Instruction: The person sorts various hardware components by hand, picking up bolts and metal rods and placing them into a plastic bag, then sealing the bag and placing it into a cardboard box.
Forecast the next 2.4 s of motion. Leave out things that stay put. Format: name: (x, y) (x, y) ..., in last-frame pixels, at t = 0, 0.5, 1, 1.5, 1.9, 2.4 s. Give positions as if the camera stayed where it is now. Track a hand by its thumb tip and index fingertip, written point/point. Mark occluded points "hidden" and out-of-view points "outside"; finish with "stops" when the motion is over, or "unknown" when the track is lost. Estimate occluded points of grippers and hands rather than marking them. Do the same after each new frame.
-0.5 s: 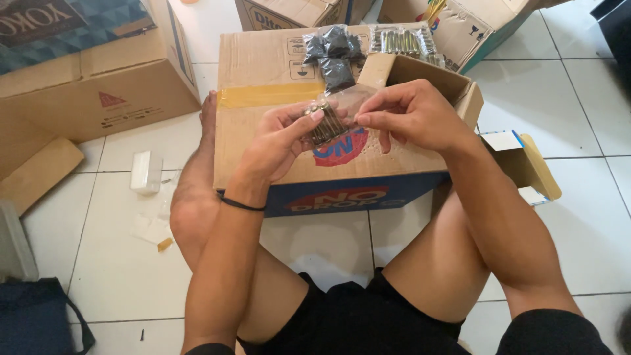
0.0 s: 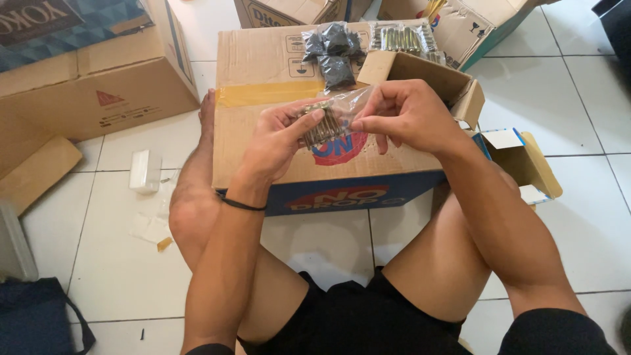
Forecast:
left hand: (317, 113)/(331, 100) (317, 114)/(327, 88) (327, 119)/(327, 106) (327, 116)/(329, 101) (315, 108)/(332, 105) (340, 135)/(336, 94)
right hand: (359, 125)/(367, 125) (366, 131)/(362, 121) (361, 132)/(369, 125) (361, 118)/(355, 107) (367, 109)/(361, 105) (372, 108)/(367, 102)

